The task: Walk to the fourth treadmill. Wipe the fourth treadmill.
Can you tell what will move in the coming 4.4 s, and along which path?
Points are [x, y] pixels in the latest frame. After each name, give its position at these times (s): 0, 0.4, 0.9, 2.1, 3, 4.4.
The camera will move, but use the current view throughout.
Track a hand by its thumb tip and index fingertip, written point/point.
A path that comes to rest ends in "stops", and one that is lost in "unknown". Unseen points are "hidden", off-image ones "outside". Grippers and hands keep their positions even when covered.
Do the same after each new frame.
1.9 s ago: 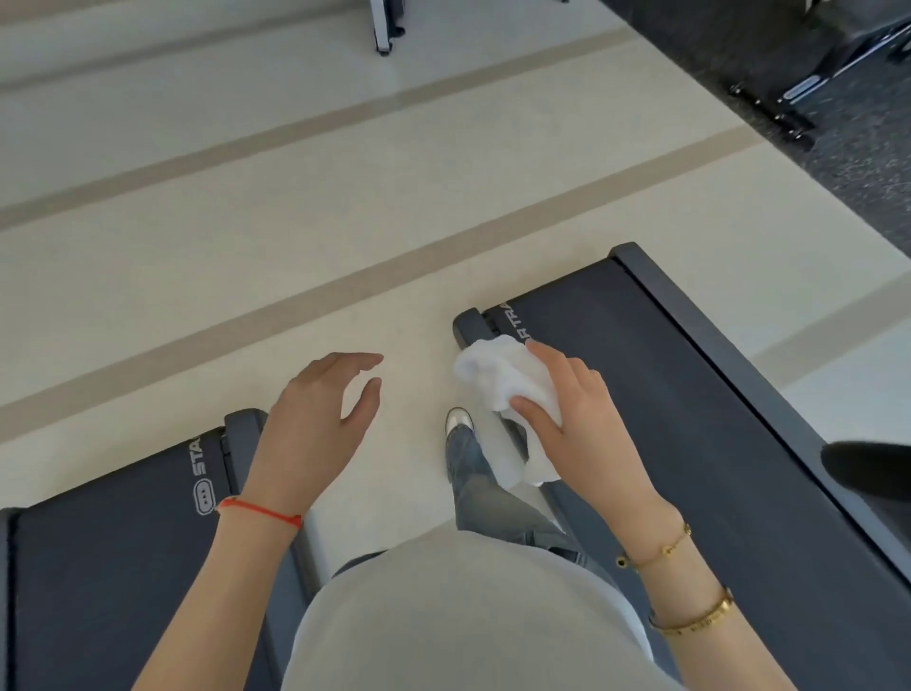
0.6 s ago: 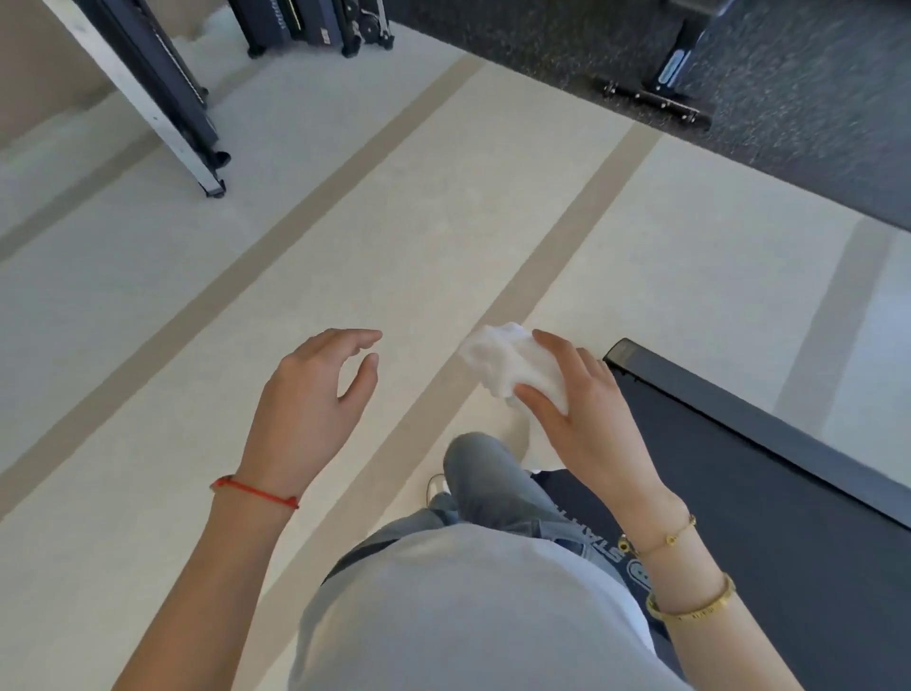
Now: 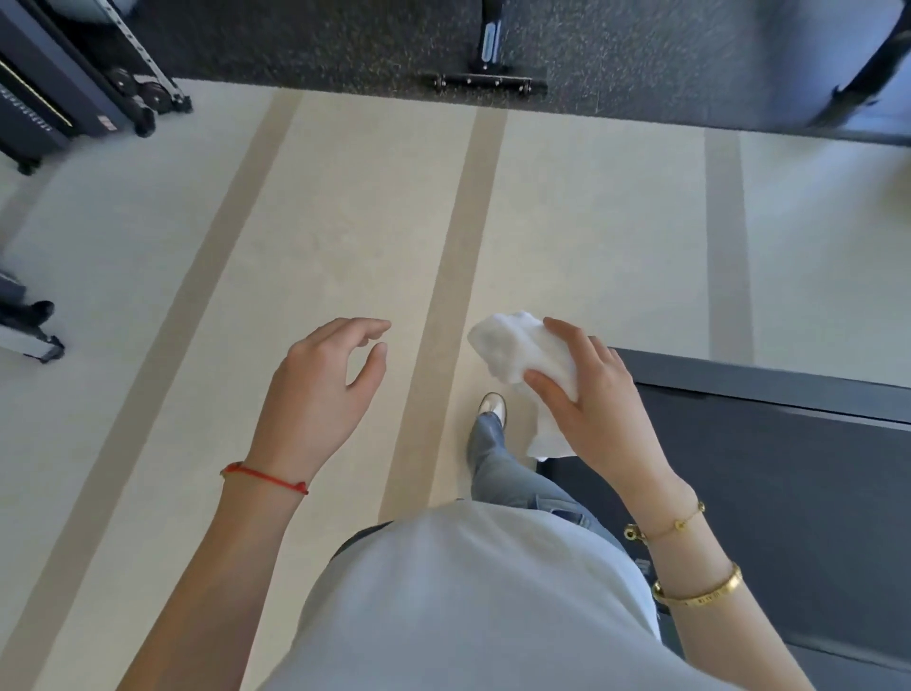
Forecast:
white cloth: [528, 362] [653, 169] [765, 89] outside outside outside
left hand: [375, 350]/[385, 331] [522, 120]/[530, 116] [692, 7]/[702, 7] outside outside outside
right hand: [533, 371]/[549, 322] [656, 173]/[682, 138] [764, 91]/[798, 73] outside outside outside

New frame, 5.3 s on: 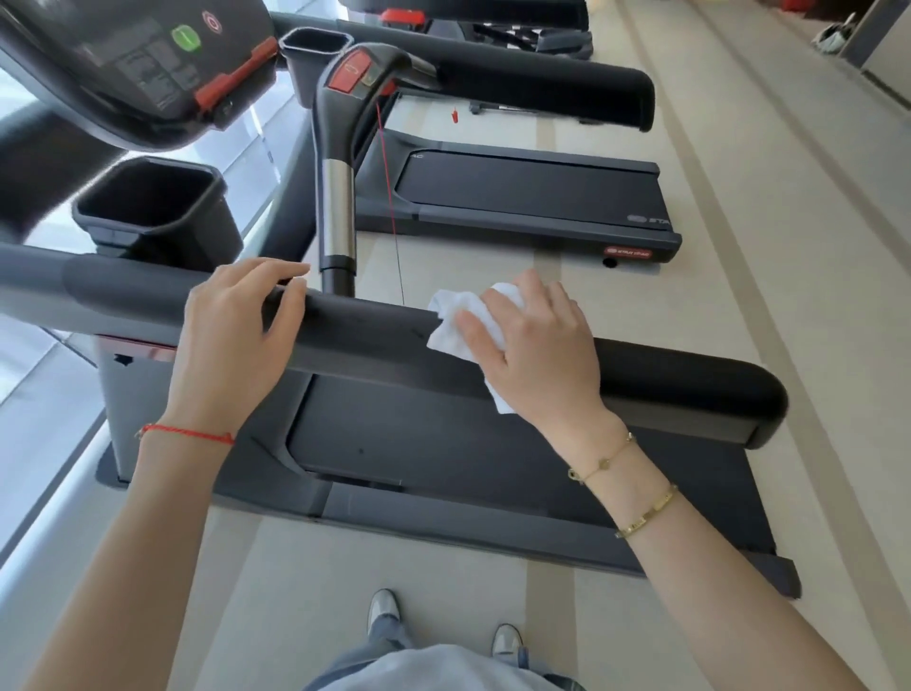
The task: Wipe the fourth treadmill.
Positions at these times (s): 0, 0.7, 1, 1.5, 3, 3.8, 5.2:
white cloth: [473, 325] [302, 295] [310, 295] [354, 300] [354, 297] [629, 351] [778, 396]
left hand: [292, 281]/[302, 272] [216, 259]/[227, 294] [218, 259]/[228, 294] [219, 259]/[230, 290] [238, 267]/[260, 279] [556, 316]/[555, 326] [647, 333]/[625, 380]
right hand: [475, 308]/[494, 313] [296, 288]/[329, 280] [302, 280]/[338, 278] [349, 285]/[382, 285] [358, 283]/[383, 285] [644, 334]/[649, 335] [798, 380]/[784, 383]

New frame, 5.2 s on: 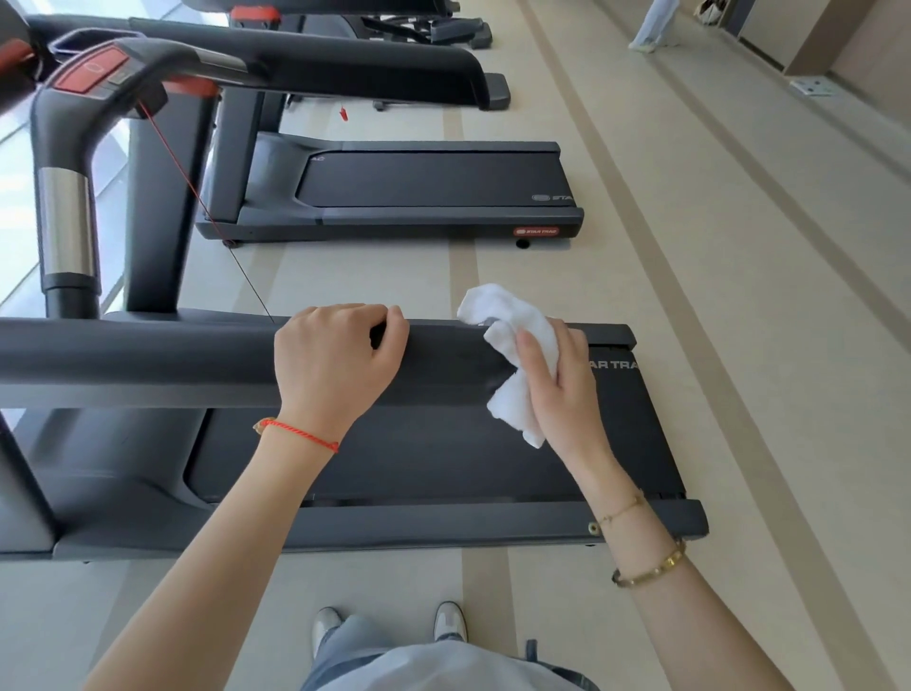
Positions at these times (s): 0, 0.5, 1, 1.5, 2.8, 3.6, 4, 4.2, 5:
white cloth: [512, 350] [502, 341] [500, 332] [473, 324] [503, 332] [507, 350] [450, 326] [386, 328] [83, 320]
left hand: [381, 306]/[359, 357] [377, 303]/[360, 357] [378, 304]/[363, 355] [380, 301]/[367, 356] [378, 304]/[365, 360] [380, 303]/[366, 358] [369, 309]/[367, 343] [304, 311]/[306, 341] outside
right hand: [525, 332]/[519, 336] [494, 312]/[486, 322] [495, 309]/[491, 317] [458, 307]/[468, 324] [491, 306]/[487, 314] [508, 325]/[512, 332] [443, 330]/[464, 313] [372, 327]/[405, 310] [59, 323]/[113, 302]

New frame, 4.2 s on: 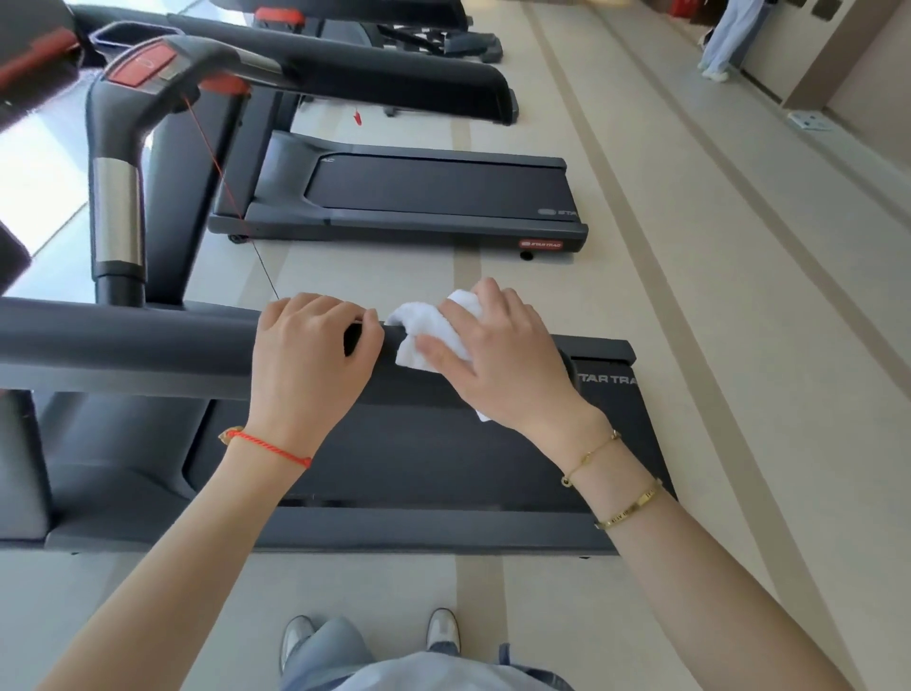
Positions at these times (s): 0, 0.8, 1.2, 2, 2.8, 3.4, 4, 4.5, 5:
white cloth: [434, 333] [145, 308] [4, 296] outside outside outside outside outside outside
left hand: [358, 312]/[354, 342] [18, 290]/[52, 289] outside outside outside outside outside outside outside
right hand: [426, 332]/[450, 317] [125, 310]/[172, 293] outside/[43, 276] outside outside outside/[4, 177] outside outside outside

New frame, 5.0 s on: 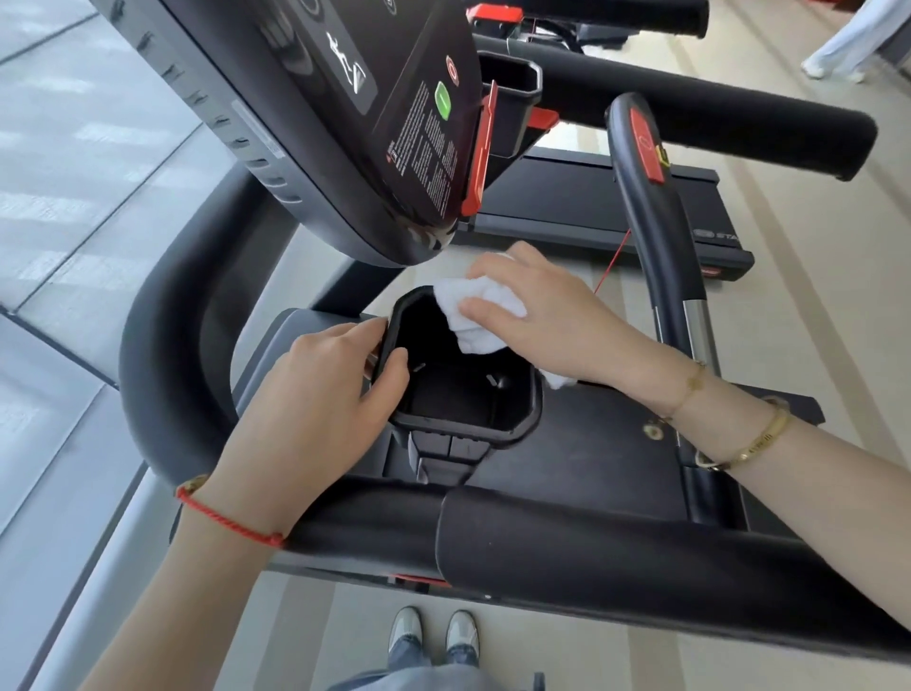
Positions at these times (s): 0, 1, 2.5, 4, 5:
white cloth: [481, 311] [536, 386] [540, 370] [429, 289] [533, 399]
left hand: [401, 348]/[389, 360] [400, 343]/[384, 354] [398, 345]/[366, 384] [397, 357]/[396, 371] [397, 356]/[372, 401]
right hand: [461, 297]/[464, 288] [519, 344]/[536, 338] [512, 334]/[530, 325] [437, 315]/[411, 274] [514, 366]/[541, 367]

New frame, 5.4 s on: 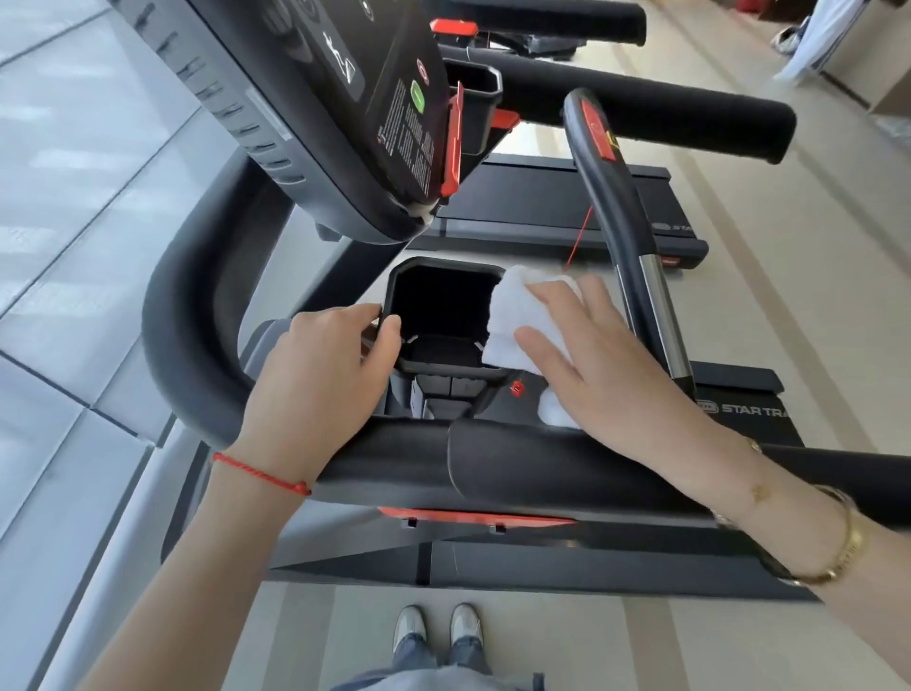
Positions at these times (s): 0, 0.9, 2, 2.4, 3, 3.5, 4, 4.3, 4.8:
white cloth: [524, 322] [440, 365] [438, 280] [461, 281] [480, 285] [513, 319] [512, 342] [510, 343] [502, 349]
left hand: [391, 313]/[382, 346] [375, 315]/[392, 303] [399, 303]/[389, 311] [403, 301]/[382, 336] [400, 300]/[375, 336] [398, 297]/[377, 333] stops
right hand: [525, 324]/[523, 288] [436, 378]/[436, 351] [414, 270]/[417, 240] [432, 276]/[443, 249] [452, 261]/[464, 247] [488, 276]/[510, 284] [493, 297]/[522, 304] [497, 314]/[524, 312] [497, 322]/[525, 324]

